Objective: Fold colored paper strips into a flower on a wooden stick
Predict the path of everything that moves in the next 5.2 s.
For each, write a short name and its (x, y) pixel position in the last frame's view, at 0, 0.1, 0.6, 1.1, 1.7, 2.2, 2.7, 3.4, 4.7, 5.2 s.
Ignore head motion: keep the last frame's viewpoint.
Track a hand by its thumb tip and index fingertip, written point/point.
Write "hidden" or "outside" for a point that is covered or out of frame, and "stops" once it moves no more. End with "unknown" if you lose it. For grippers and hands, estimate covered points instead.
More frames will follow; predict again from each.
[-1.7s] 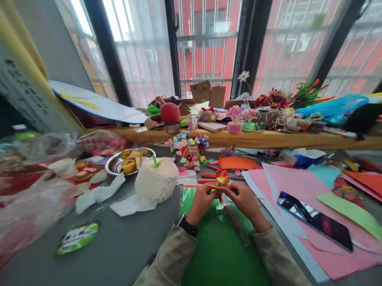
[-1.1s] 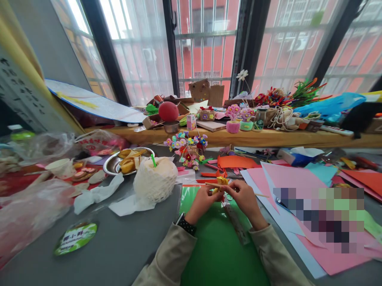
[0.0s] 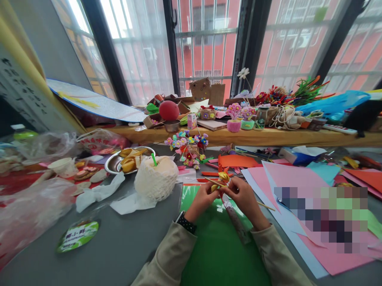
left hand: (221, 193)/(226, 185) (219, 194)/(226, 185) (218, 196)/(226, 184) (220, 196)/(227, 185) (222, 196)/(226, 179) (227, 195)/(218, 171) (221, 187)/(214, 171) (224, 190)/(219, 175) (226, 198)/(224, 174) (223, 193)/(222, 178)
right hand: (221, 186)/(232, 193) (221, 187)/(232, 193) (220, 187)/(232, 193) (220, 187)/(232, 193) (222, 186)/(233, 193) (221, 188)/(233, 193) (225, 186)/(225, 183) (226, 185)/(223, 184) (230, 188)/(225, 179) (228, 189)/(225, 178)

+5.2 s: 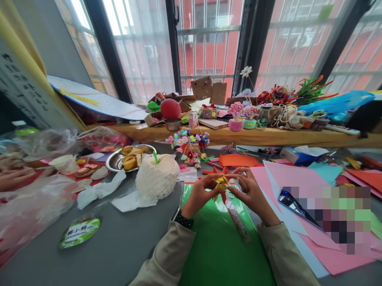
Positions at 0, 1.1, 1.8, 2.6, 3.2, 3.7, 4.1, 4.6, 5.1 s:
thin wooden stick: (236, 187) (237, 190) (234, 191) (236, 191) (238, 186) (243, 187) (242, 188) (242, 187) (245, 183)
left hand: (225, 192)/(223, 177) (224, 187)/(220, 169) (223, 186)/(220, 173) (223, 185)/(218, 174) (223, 186)/(221, 175) (226, 191)/(223, 178) (225, 190)/(223, 181) (222, 185)/(220, 175) (217, 182)/(216, 174)
right hand: (230, 188)/(226, 177) (228, 185)/(228, 175) (226, 186)/(226, 176) (226, 186)/(226, 177) (232, 185)/(229, 182) (231, 188)/(231, 190) (229, 189)/(231, 190) (232, 183)/(231, 186) (233, 182)/(232, 181)

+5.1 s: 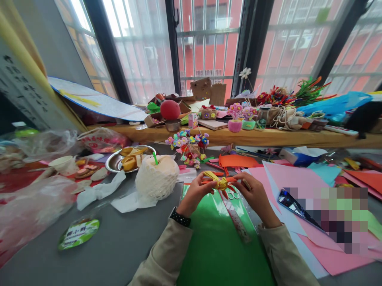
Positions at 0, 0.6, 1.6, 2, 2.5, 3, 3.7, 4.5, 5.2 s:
yellow and red folded paper flower: (221, 184) (212, 183) (218, 190) (217, 192) (218, 197) (221, 189) (219, 193) (217, 206) (221, 209)
thin wooden stick: (244, 184) (239, 194) (235, 185) (233, 185) (232, 187) (232, 199) (232, 192) stops
left hand: (217, 183)/(215, 175) (209, 174)/(213, 175) (222, 184)/(220, 188) (221, 185)/(219, 188) (226, 188)/(222, 191) (224, 186)/(219, 184) (223, 189)/(219, 186) (225, 198)/(220, 193) (225, 200)/(222, 195)
right hand: (233, 182)/(232, 181) (226, 189)/(227, 190) (227, 185)/(226, 186) (223, 187)/(223, 183) (223, 185)/(223, 187) (225, 186)/(223, 183) (222, 188)/(226, 187) (220, 192)/(226, 194) (221, 193)/(227, 194)

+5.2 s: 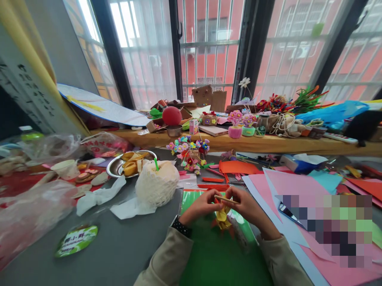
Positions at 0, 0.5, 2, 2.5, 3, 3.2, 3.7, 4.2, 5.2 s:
yellow and red folded paper flower: (221, 217) (221, 217) (222, 215) (220, 209) (220, 207) (221, 197) stops
thin wooden stick: (230, 201) (233, 203) (230, 202) (228, 198) (229, 197) (235, 192) (234, 196) stops
left hand: (226, 207)/(222, 202) (224, 205)/(222, 201) (226, 205)/(221, 200) (223, 199)/(219, 196) (223, 197)/(220, 193) (227, 204)/(225, 190) (228, 206)/(227, 197) (226, 202)/(225, 197) (227, 209)/(226, 199)
right hand: (221, 201)/(228, 201) (224, 203)/(227, 202) (225, 203)/(228, 200) (225, 199)/(227, 199) (227, 196)/(222, 194) (231, 190)/(228, 188) (228, 196)/(228, 193) stops

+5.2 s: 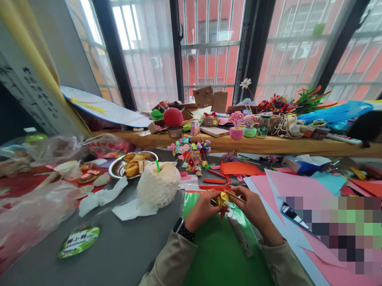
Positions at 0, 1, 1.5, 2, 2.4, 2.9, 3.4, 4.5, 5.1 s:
yellow and red folded paper flower: (223, 199) (223, 198) (224, 200) (224, 200) (224, 200) (224, 198) (220, 188) (224, 186) (224, 187)
thin wooden stick: (236, 197) (234, 193) (237, 194) (237, 195) (238, 193) (237, 191) (238, 197) (238, 195) (234, 205)
left hand: (229, 211)/(228, 201) (230, 208)/(228, 196) (228, 210)/(226, 195) (228, 210)/(226, 195) (230, 209)/(226, 195) (231, 208)/(226, 194) (215, 185)/(212, 178) (221, 188)/(220, 185) (219, 188)/(220, 183)

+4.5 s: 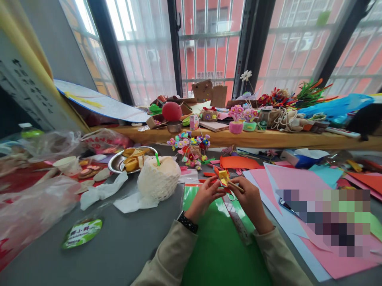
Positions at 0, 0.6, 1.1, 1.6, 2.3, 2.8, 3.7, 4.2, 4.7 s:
yellow and red folded paper flower: (223, 179) (223, 180) (226, 179) (227, 177) (225, 179) (224, 181) (219, 178) (216, 177) (219, 174)
thin wooden stick: (236, 187) (232, 196) (235, 199) (236, 198) (234, 192) (233, 191) (230, 195) stops
left hand: (220, 181)/(219, 178) (218, 181)/(219, 176) (220, 183)/(221, 176) (227, 193)/(224, 176) (226, 191)/(221, 175) (218, 183)/(222, 181) (216, 182)/(216, 182) (210, 178)/(211, 178) (217, 183)/(211, 180)

